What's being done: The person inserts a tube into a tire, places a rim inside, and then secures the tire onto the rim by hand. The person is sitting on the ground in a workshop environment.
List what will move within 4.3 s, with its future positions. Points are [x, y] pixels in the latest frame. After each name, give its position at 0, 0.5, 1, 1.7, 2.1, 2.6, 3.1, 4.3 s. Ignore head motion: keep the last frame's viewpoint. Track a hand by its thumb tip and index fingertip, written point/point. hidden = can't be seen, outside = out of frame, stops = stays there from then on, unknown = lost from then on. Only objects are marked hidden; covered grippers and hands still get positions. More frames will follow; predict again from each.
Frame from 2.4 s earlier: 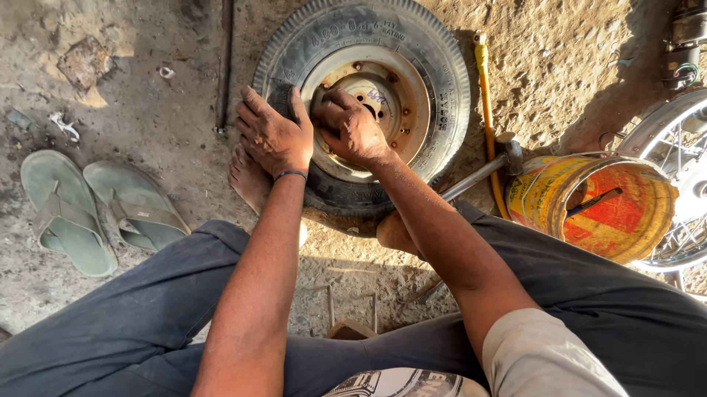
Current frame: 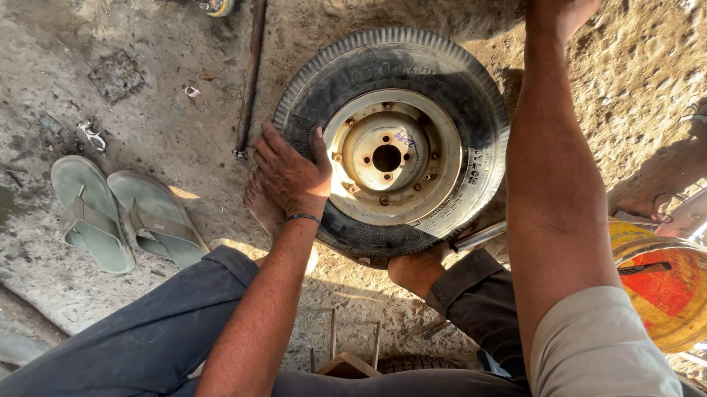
left hand: [317, 128]/[262, 121] [316, 130]/[263, 123] [316, 131]/[263, 124] [340, 100]/[295, 74] [302, 145]/[263, 143] stops

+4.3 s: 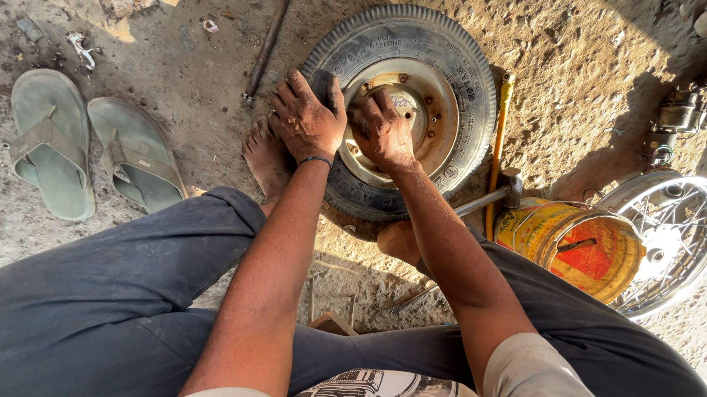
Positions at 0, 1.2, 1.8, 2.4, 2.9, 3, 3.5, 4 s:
right hand: [351, 125]/[355, 104] [352, 122]/[357, 101] [504, 47]/[505, 48] [542, 40]/[547, 43] [464, 71]/[463, 72] [404, 88]/[409, 87] [382, 90]/[391, 86] [397, 89]/[395, 86]

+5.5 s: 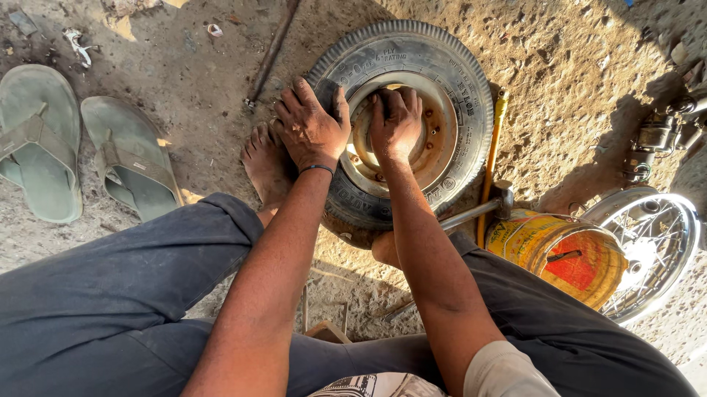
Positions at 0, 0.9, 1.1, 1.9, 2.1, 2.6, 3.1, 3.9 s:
left hand: [339, 92]/[296, 79] [339, 93]/[296, 79] [339, 92]/[296, 78] [341, 91]/[298, 79] [342, 91]/[298, 78] [344, 91]/[300, 79] [344, 91]/[302, 82] [415, 29]/outside
right hand: [378, 98]/[381, 95] [372, 104]/[380, 95] [371, 103]/[385, 96] [371, 104]/[387, 94] [372, 104]/[392, 92] [373, 104]/[392, 93] [376, 103]/[388, 95] [499, 102]/[507, 114]

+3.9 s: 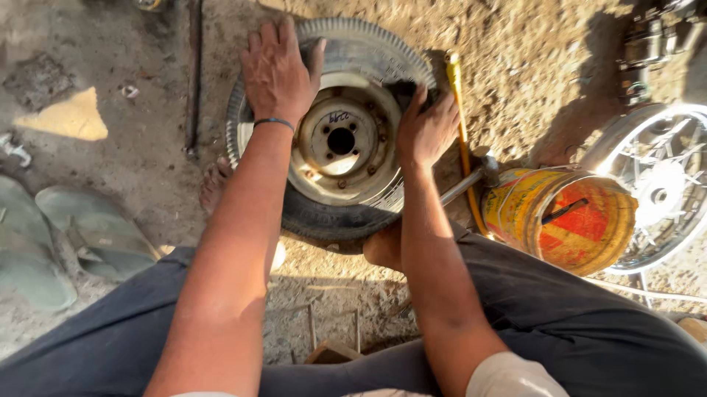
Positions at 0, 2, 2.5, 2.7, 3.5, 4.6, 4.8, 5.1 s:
small black tire with cream metal rim: [337, 132] [338, 159] [338, 159] [338, 159] [338, 159] [338, 159] [333, 155] [330, 154]
left hand: [317, 43]/[284, 18] [307, 95]/[265, 65] [310, 92]/[264, 61] [310, 98]/[265, 69] [299, 87]/[261, 68] [362, 182]/[364, 169] [335, 151]/[327, 142] [336, 125]/[329, 121]

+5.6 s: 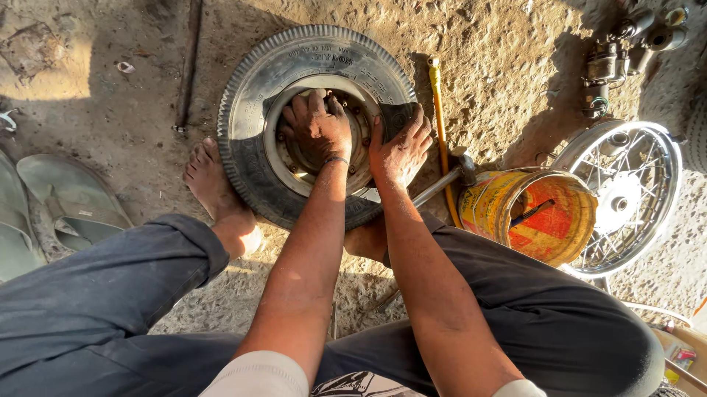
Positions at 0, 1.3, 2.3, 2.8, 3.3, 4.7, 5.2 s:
left hand: [331, 97]/[323, 95] [333, 99]/[320, 95] [331, 98]/[320, 91] [333, 97]/[321, 92] [332, 101]/[321, 93] [284, 83]/[240, 55] [283, 82]/[240, 60]
right hand: [377, 119]/[423, 104] [377, 117]/[423, 102] [379, 116]/[423, 102] [379, 117]/[423, 103] [379, 116]/[424, 102] outside unknown

